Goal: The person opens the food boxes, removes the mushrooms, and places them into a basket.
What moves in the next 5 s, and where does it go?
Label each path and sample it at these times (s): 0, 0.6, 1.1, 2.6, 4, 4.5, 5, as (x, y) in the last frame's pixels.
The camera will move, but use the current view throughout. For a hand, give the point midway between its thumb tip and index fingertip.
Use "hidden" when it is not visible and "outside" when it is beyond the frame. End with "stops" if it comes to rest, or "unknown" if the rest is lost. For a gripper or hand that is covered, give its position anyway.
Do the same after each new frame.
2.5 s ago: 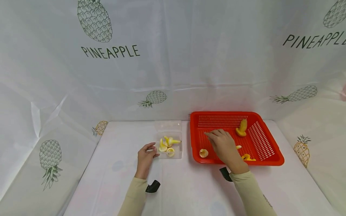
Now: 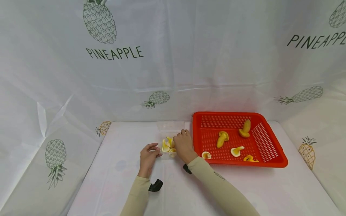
small yellow and white mushroom: (172, 142) (172, 143) (173, 141) (219, 142) (211, 143) stops
right hand: (178, 146) (177, 147) (178, 142) (225, 146) (189, 149) (175, 150) (171, 154)

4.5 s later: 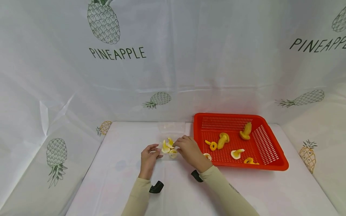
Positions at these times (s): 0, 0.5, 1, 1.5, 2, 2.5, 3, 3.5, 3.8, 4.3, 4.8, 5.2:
small yellow and white mushroom: (174, 153) (174, 153) (173, 151) (171, 146) (191, 145) (205, 144) (213, 146) (217, 148) (218, 149) (223, 159) stops
right hand: (175, 151) (172, 154) (171, 156) (171, 148) (193, 146) (210, 147) (219, 148) (224, 149) (226, 150) (222, 153) (198, 152) (177, 150)

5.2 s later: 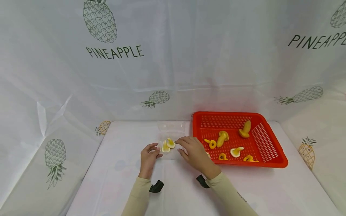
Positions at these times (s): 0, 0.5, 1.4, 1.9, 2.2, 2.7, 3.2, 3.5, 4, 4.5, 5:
small yellow and white mushroom: (170, 143) (169, 143) (170, 144) (170, 143) (175, 141) (198, 138) (207, 140) (208, 141) (209, 142) (206, 138) (206, 138)
right hand: (176, 149) (169, 144) (170, 146) (172, 146) (179, 145) (204, 142) (215, 144) (216, 145) (217, 146) (215, 145) (195, 145)

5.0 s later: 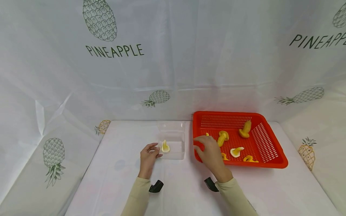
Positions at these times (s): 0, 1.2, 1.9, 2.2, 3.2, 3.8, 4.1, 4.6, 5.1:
small yellow and white mushroom: (165, 147) (165, 147) (166, 148) (168, 146) (197, 142) (209, 145) (210, 145) (212, 146) (216, 150)
right hand: (195, 145) (164, 145) (166, 147) (169, 148) (203, 149) (216, 153) (218, 153) stops

